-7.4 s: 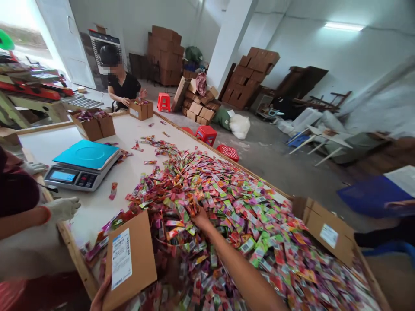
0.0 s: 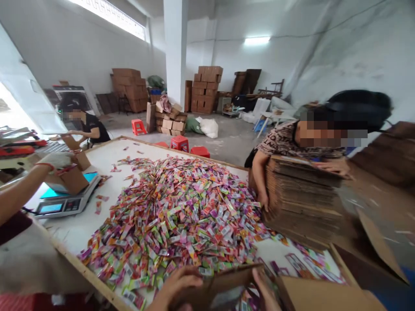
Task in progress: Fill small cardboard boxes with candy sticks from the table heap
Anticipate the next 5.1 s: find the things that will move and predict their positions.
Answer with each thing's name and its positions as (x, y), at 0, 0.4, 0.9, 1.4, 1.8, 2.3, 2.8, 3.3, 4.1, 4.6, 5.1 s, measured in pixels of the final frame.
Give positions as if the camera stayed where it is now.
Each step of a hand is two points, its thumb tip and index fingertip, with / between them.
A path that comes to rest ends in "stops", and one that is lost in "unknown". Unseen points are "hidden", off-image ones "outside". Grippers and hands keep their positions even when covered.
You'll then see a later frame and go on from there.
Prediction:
small cardboard box with white label: (224, 289) (207, 296) (202, 279) (195, 299) (192, 303) (192, 299) (198, 300) (135, 276) (143, 244) (140, 240) (137, 236)
left hand: outside/(204, 288) (186, 302)/(198, 283) (178, 248)/(164, 239) (170, 279)/(176, 258) (172, 291)/(177, 268) (170, 297)/(176, 275) outside/(200, 284) (116, 293)/(109, 271) (129, 253)/(129, 250) unknown
right hand: (254, 273)/(248, 262) (251, 270)/(245, 268) (226, 304)/(227, 292) (226, 306)/(220, 298) (218, 303)/(214, 292) (214, 300)/(215, 286) (210, 284)/(216, 278) (204, 269)/(194, 248) unknown

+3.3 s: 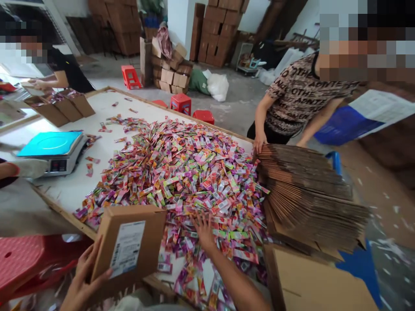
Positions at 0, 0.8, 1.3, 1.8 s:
small cardboard box with white label: (128, 246) (137, 214) (135, 209) (132, 204)
left hand: (108, 266)/(101, 242) (122, 224)/(124, 218) unknown

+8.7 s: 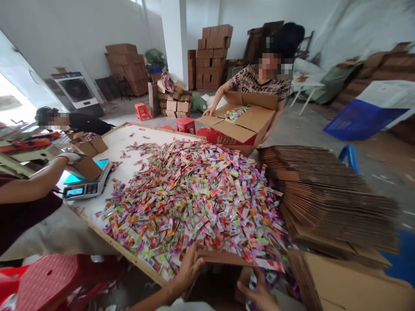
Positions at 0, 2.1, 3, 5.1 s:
small cardboard box with white label: (222, 276) (118, 267) (145, 243) (163, 239)
handful of wrapped candy sticks: hidden (179, 212) hidden (183, 221)
left hand: (200, 259)/(203, 241) (102, 271)/(91, 266) (132, 240)/(129, 235) (151, 237)/(155, 239)
right hand: (239, 280)/(245, 267) (174, 219)/(178, 213) unknown

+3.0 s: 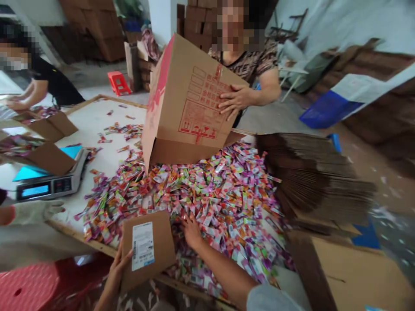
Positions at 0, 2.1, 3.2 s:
small cardboard box with white label: (148, 249) (169, 241) (147, 209)
left hand: (133, 251)/(125, 242) (156, 242)/(158, 240) (131, 222)/(141, 214)

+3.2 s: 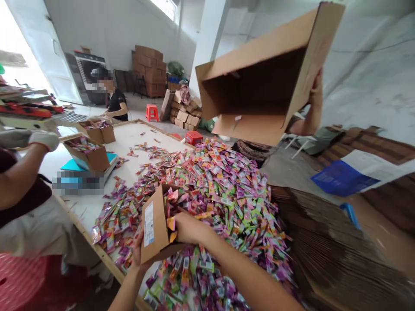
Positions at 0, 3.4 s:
left hand: (146, 232)/(153, 228) (210, 198)/(205, 183)

